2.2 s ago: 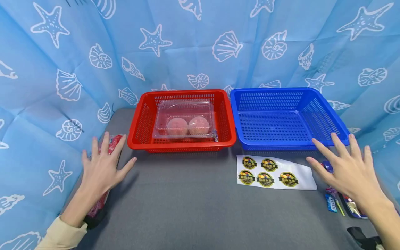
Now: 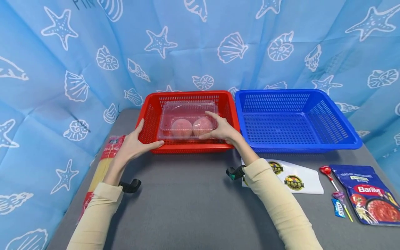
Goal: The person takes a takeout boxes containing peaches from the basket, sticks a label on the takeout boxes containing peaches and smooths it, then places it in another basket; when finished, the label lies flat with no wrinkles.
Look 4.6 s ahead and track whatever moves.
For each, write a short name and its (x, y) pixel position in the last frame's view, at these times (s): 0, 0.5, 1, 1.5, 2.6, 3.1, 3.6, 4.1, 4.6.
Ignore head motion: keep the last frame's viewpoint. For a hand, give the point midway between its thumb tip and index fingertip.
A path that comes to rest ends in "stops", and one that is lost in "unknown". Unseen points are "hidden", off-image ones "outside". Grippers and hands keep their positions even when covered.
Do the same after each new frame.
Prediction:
clear plastic takeout box with two peaches: (189, 121) (185, 119) (183, 118) (183, 118) (179, 120) (181, 120) (186, 113) (193, 116) (191, 145)
right hand: (206, 124) (203, 125) (204, 122) (205, 120) (204, 109) (203, 109) (216, 103) (228, 106) (233, 135)

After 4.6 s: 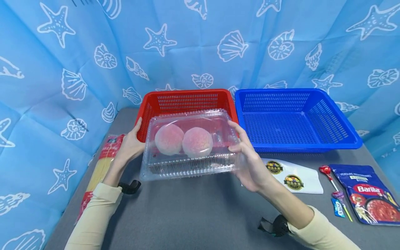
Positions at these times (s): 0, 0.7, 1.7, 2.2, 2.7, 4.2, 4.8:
clear plastic takeout box with two peaches: (191, 144) (191, 181) (188, 184) (186, 180) stops
left hand: (152, 127) (154, 127) (154, 127) (154, 127) (154, 127) (270, 204) (266, 202)
right hand: (233, 135) (228, 171) (219, 185) (215, 184) (216, 186) (282, 169) (281, 169)

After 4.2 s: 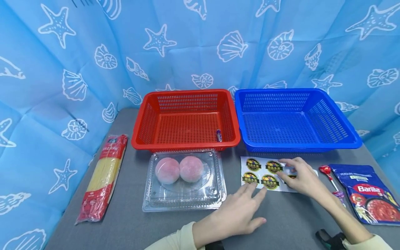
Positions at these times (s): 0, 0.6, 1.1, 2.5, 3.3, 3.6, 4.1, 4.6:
clear plastic takeout box with two peaches: (185, 180) (185, 180) (185, 180) (185, 180) (185, 180) (185, 180) (185, 180) (193, 180)
round black and gold label sticker: (274, 167) (274, 167) (271, 167) (273, 163) (260, 165) (254, 166) (241, 167) (230, 168)
left hand: (270, 204) (266, 202) (267, 208) (266, 204) (254, 215) (212, 195) (173, 178) (179, 180)
right hand: (281, 169) (281, 169) (278, 168) (282, 164) (269, 165) (264, 166) (251, 166) (240, 166)

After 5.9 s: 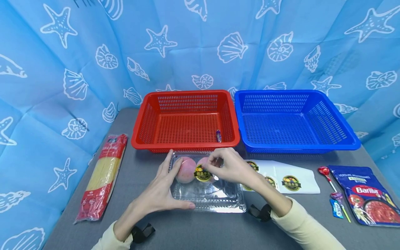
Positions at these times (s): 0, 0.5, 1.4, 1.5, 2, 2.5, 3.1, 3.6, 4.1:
left hand: (193, 180) (193, 180) (198, 186) (199, 187) stops
right hand: (210, 168) (208, 168) (204, 170) (203, 170) (197, 176) (199, 174) (205, 175) (210, 176) (215, 177)

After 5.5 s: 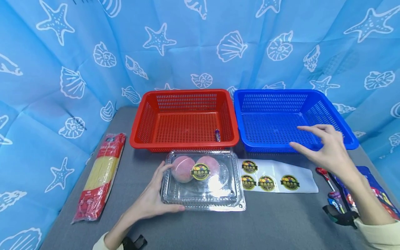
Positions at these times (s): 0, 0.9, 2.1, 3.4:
clear plastic takeout box with two peaches: (202, 180) (205, 183) (243, 130) (284, 119)
round black and gold label sticker: (201, 172) (201, 174) (240, 120) (286, 109)
left hand: (183, 185) (181, 193) (218, 141) (274, 122)
right hand: (299, 138) (347, 135) stops

